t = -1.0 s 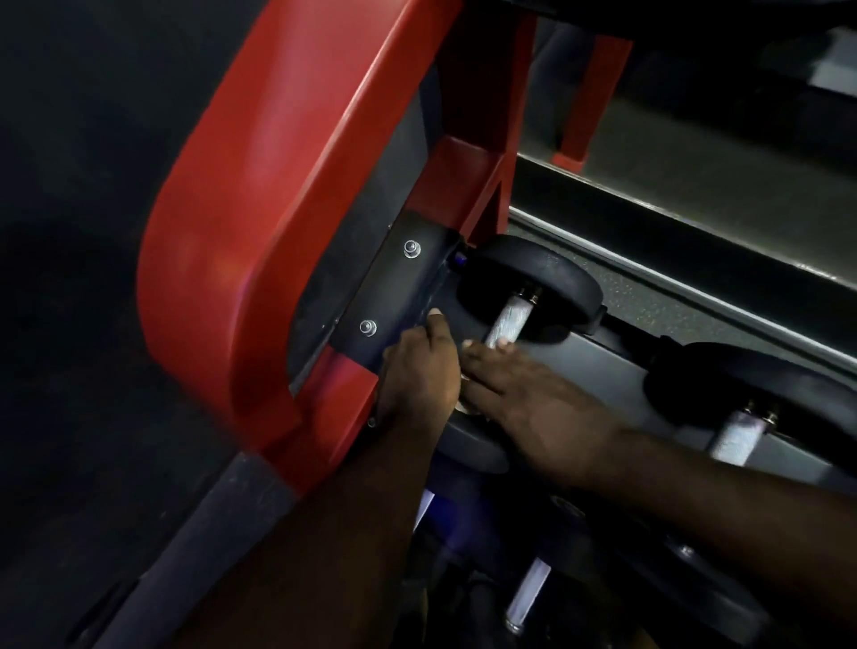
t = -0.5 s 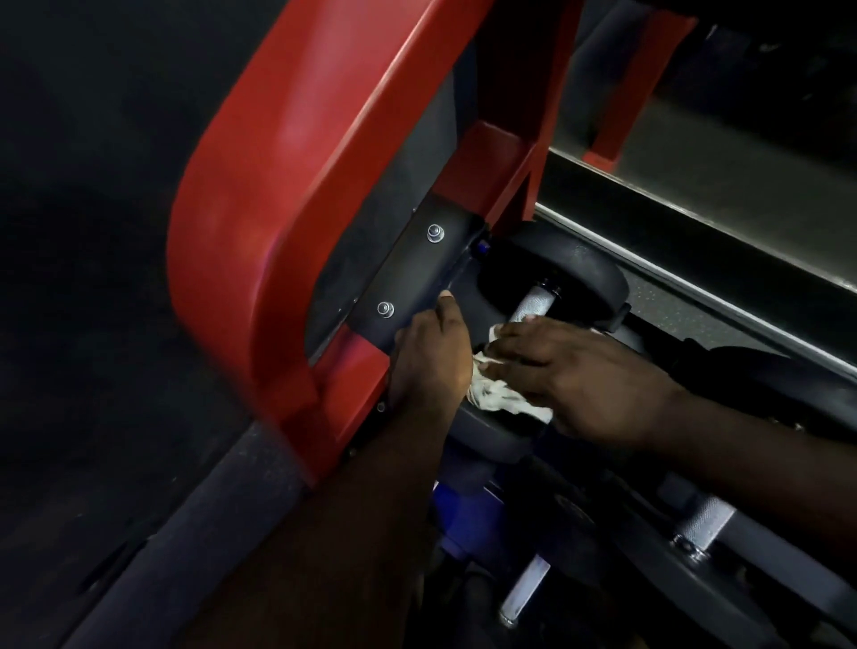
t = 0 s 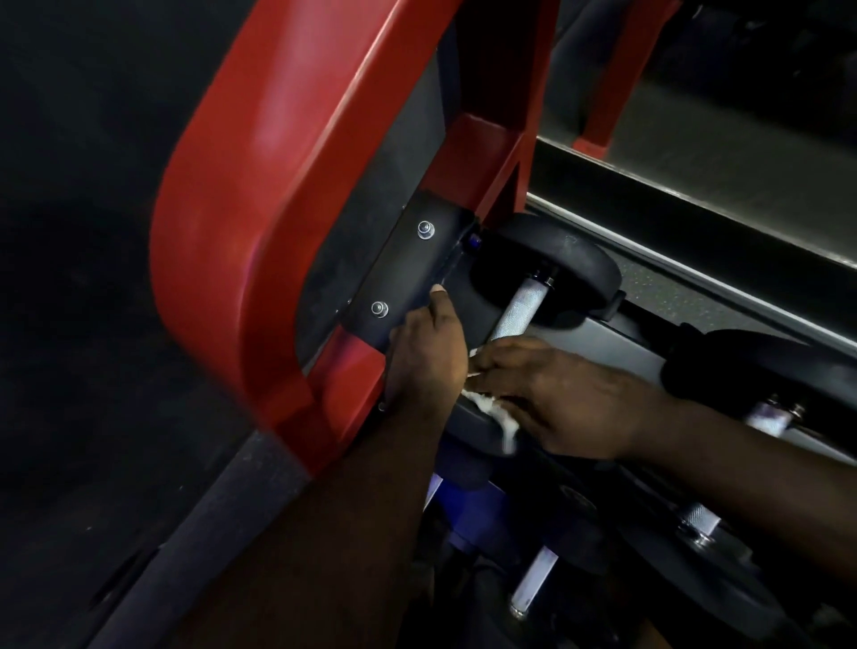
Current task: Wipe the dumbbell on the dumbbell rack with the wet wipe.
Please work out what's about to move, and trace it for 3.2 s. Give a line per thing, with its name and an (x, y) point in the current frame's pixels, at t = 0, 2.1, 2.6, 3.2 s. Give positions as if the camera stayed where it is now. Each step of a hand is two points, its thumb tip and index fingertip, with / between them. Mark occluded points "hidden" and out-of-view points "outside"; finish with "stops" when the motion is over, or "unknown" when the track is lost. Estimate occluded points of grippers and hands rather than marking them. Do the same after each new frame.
white wet wipe: (490, 405) (520, 283) (517, 349) (502, 391)
left hand: (453, 305)/(435, 316) (459, 298)/(460, 329) (455, 285)/(453, 326) (417, 284)/(436, 316)
right hand: (503, 405)/(471, 392) (502, 303)/(498, 291) (508, 357)/(533, 339) (500, 399)/(509, 374)

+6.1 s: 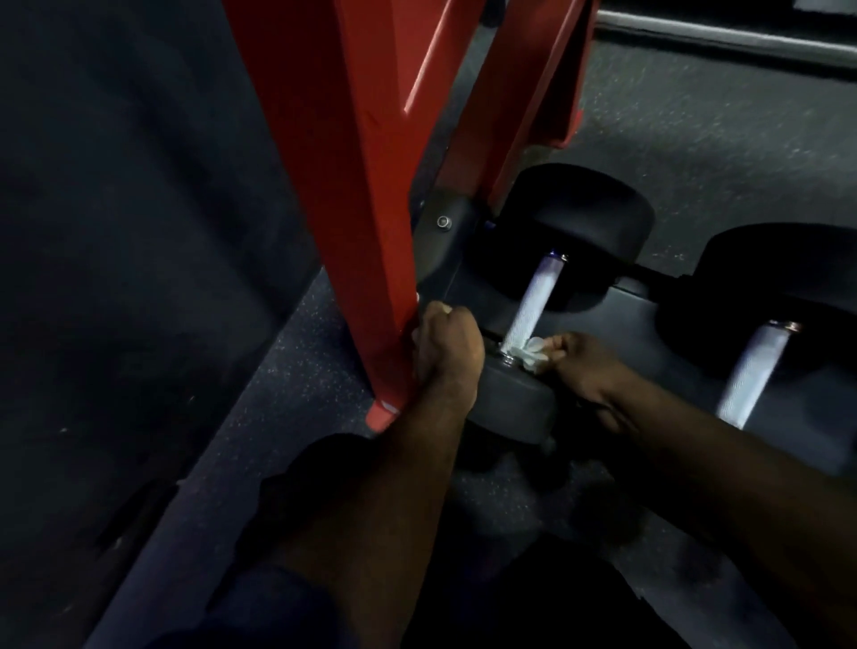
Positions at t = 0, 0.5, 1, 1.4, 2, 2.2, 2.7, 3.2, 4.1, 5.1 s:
white wet wipe: (529, 353) (526, 351) (506, 339) (489, 329) (500, 316) (515, 298) (535, 251) (544, 263) (558, 282) (538, 293)
left hand: (451, 316)/(458, 318) (456, 314)/(466, 317) (433, 305)/(453, 300) (449, 306)/(467, 310) (461, 301)/(474, 320) (466, 304)/(475, 326) (494, 310)/(497, 319) (495, 312)/(497, 322) (495, 311)/(495, 320) (492, 273)/(491, 296)
right hand: (521, 365)/(529, 364) (526, 363)/(525, 358) (470, 329)/(486, 334) (498, 326)/(495, 330) (525, 333)/(505, 327) (547, 315)/(519, 291) (539, 289)/(526, 260) (539, 291)/(528, 261) (562, 297)/(556, 303) (555, 293)/(553, 268)

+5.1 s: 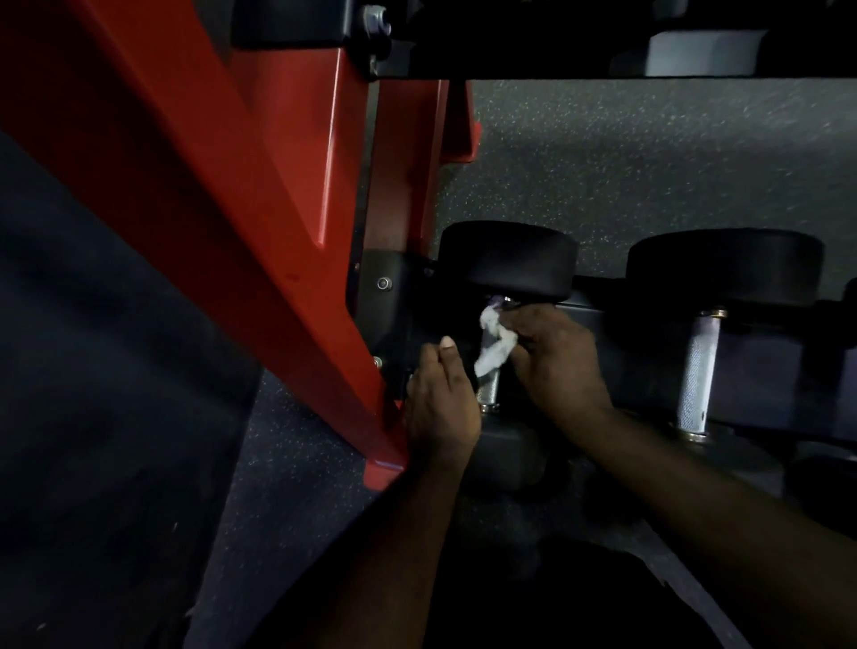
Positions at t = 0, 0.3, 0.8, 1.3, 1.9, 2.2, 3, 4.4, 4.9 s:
white wet wipe: (494, 343) (489, 359) (490, 369) (527, 335) (505, 352) (492, 365) hidden (719, 326) (662, 339)
left hand: (446, 338)/(451, 352) (445, 336)/(449, 348) (442, 331)/(452, 351) (450, 332)/(455, 356) (447, 334)/(453, 348) (438, 331)/(449, 351) (444, 331)/(447, 351) (843, 234)/(779, 238) (831, 232)/(776, 238)
right hand: (510, 338)/(501, 315) (506, 353)/(492, 339) (487, 384)/(458, 371) (523, 352)/(518, 327) (497, 353)/(479, 348) (499, 368)/(483, 353) (462, 360)/(478, 359) (702, 327)/(691, 339) (667, 340)/(656, 324)

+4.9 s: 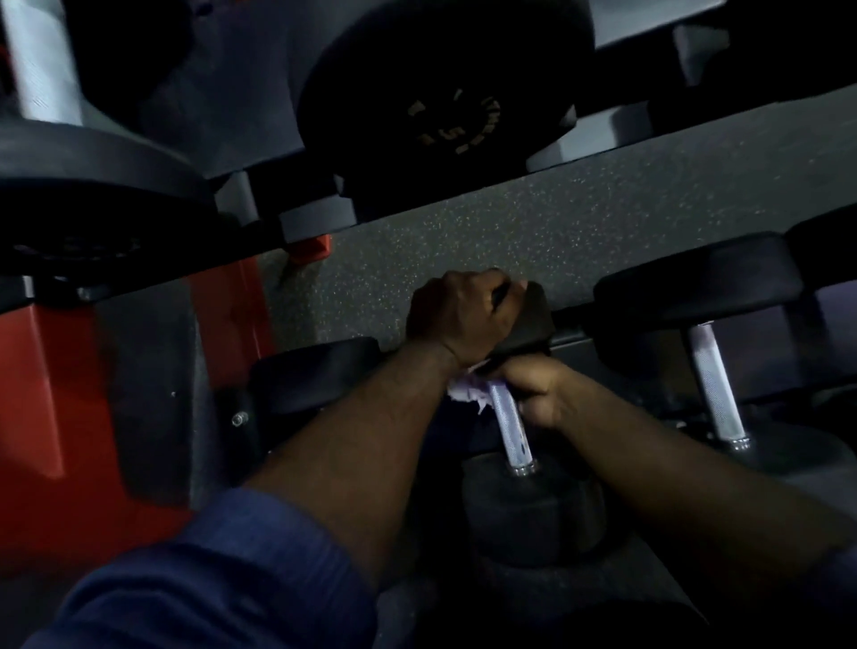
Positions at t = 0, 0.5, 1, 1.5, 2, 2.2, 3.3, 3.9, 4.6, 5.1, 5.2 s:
white wet wipe: (471, 389) (489, 370) (531, 359) (566, 361) (505, 388) (503, 384) (497, 369) (474, 379) (531, 442) stops
left hand: (521, 280)/(504, 286) (522, 275)/(501, 283) (521, 274)/(500, 283) (522, 274)/(500, 282) (524, 273)/(503, 280) (521, 273)/(503, 283) (520, 274)/(502, 283) (522, 274)/(503, 280) (516, 287)/(490, 292) (450, 421)/(462, 441) (450, 426)/(467, 444)
right hand: (476, 388)/(461, 379) (484, 378)/(486, 369) (486, 377)/(504, 363) (547, 368)/(541, 353) (508, 378)/(509, 404) (477, 401)/(527, 407) (523, 415)/(492, 376) (499, 386)/(498, 392) (538, 447)/(538, 439) (537, 454)/(531, 441) (549, 455)/(535, 442)

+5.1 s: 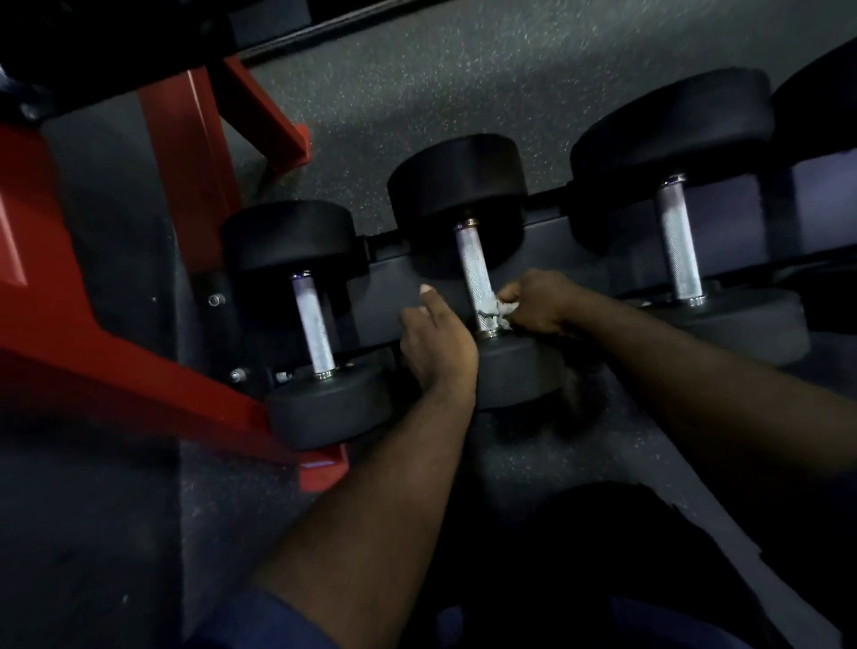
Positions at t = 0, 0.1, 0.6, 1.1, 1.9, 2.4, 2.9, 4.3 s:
white wet wipe: (498, 313) (500, 312) (498, 314) hidden hidden (453, 269) (448, 266) (483, 266)
left hand: (421, 285)/(434, 309) (421, 290)/(438, 313) (431, 284)/(449, 307) (399, 293)/(417, 301) (413, 280)/(436, 294) (401, 258)/(424, 278) (405, 249)/(428, 287) (406, 258)/(433, 293)
right hand: (506, 320)/(501, 313) (516, 320)/(504, 312) (519, 318)/(512, 324) (464, 327)/(482, 318) (479, 305)/(475, 303) (497, 285)/(456, 251) (491, 270)/(465, 248) (488, 275)/(490, 281)

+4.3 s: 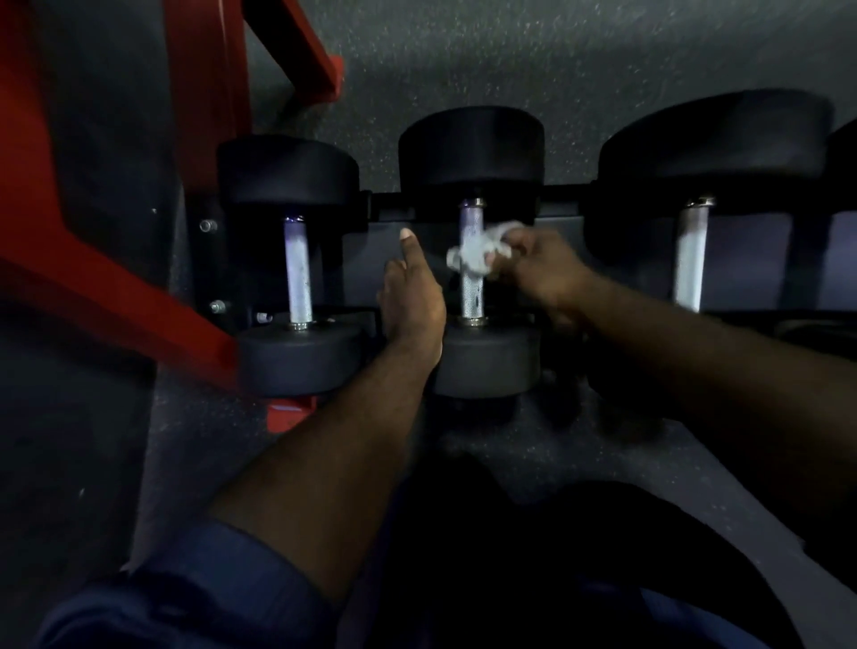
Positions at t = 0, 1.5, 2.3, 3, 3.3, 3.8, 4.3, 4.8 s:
white wet wipe: (481, 250) hidden (482, 303) (475, 277) (476, 219) (448, 250) (466, 237) (460, 234)
left hand: (399, 225)/(425, 267) (393, 224)/(407, 239) (416, 221)/(427, 245) (420, 220)/(438, 254) (415, 220)/(439, 250) (395, 226)/(413, 229) (398, 225)/(416, 229) (398, 225)/(420, 232)
right hand: (483, 261)/(485, 267) (448, 276)/(457, 260) (488, 308)/(495, 311) (478, 290)/(493, 299) (482, 221)/(490, 244) (482, 278)/(461, 253) (461, 283)/(469, 277) (462, 290)/(457, 288)

